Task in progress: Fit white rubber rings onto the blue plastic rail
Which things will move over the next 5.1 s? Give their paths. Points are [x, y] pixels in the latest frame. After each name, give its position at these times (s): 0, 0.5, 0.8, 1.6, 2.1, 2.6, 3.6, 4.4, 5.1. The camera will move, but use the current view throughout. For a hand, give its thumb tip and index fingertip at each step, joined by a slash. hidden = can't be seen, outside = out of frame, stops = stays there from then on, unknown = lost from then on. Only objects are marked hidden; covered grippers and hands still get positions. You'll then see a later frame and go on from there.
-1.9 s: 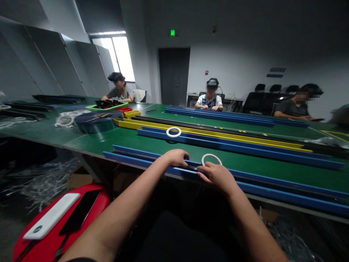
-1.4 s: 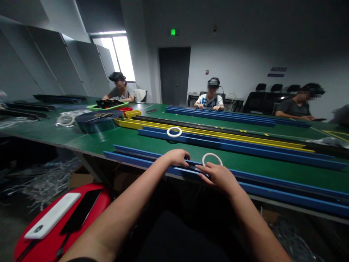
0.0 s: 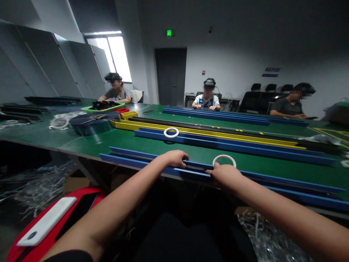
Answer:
white ring-shaped tape roll: [224, 162] [224, 162] [224, 161] [241, 169] [236, 166] [235, 165] [236, 164] [239, 166] [236, 166]
left hand: [185, 167]/[188, 162] [197, 169]/[200, 164] [196, 169]/[200, 165] [196, 169]/[199, 165] [196, 169]/[199, 165] [197, 169]/[200, 164] [209, 172]/[209, 168] [207, 172]/[211, 167] [219, 174]/[217, 171]
right hand: [213, 181]/[209, 173] [213, 182]/[209, 173] [214, 180]/[208, 172] [225, 182]/[216, 173] [223, 183]/[218, 176] [222, 184]/[221, 180] [225, 183]/[220, 175] [230, 184]/[223, 175] [228, 185]/[224, 176]

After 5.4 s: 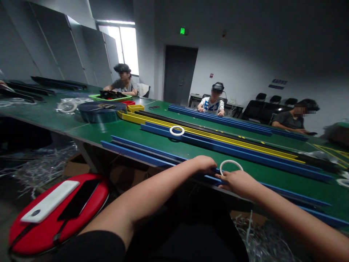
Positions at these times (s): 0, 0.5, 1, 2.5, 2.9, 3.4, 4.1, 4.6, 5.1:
long blue plastic rail: [200, 172] [165, 161] stops
white ring-shaped tape roll: [232, 170] [195, 158] [218, 165] [231, 170] [239, 173] [236, 170] [233, 170] [234, 172] [238, 170]
left hand: [213, 174]/[211, 172] [178, 162]/[177, 161] [178, 162]/[180, 160] [191, 167]/[193, 163] [191, 167]/[193, 163] [192, 167]/[193, 163] [192, 167]/[192, 164] [200, 171]/[200, 167] [205, 172]/[206, 168]
right hand: [220, 185]/[216, 177] [183, 174]/[182, 166] [206, 177]/[198, 168] [221, 179]/[213, 172] [224, 183]/[217, 176] [220, 184]/[218, 180] [216, 184]/[219, 181] [218, 185]/[220, 180] [223, 183]/[219, 177]

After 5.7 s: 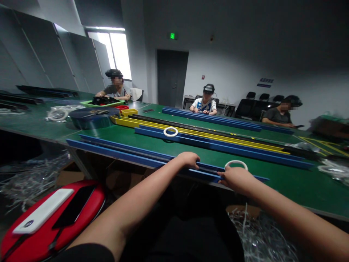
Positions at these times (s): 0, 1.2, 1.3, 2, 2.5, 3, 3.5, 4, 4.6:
long blue plastic rail: [156, 161] [159, 160] [160, 161] [144, 155] [131, 152] stops
white ring-shaped tape roll: [236, 168] [234, 167] [233, 166] [203, 158] [218, 163] [215, 161] [215, 161] [226, 166] [232, 165]
left hand: [198, 169]/[198, 165] [204, 170]/[206, 167] [205, 170]/[205, 167] [177, 162]/[178, 161] [176, 162]/[179, 160] [176, 163]/[179, 160] [192, 168]/[195, 165] stops

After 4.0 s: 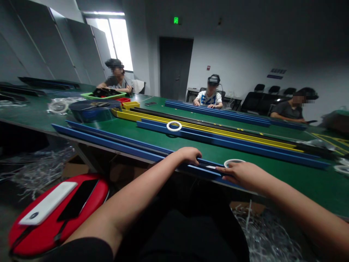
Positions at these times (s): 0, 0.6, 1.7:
white ring-shaped tape roll: [236, 165] [241, 164] [244, 165]
left hand: [197, 165]/[200, 161] [198, 165]/[200, 161] [212, 169]/[213, 165]
right hand: [225, 177]/[216, 169] [229, 182]/[224, 173] [234, 183]/[224, 172]

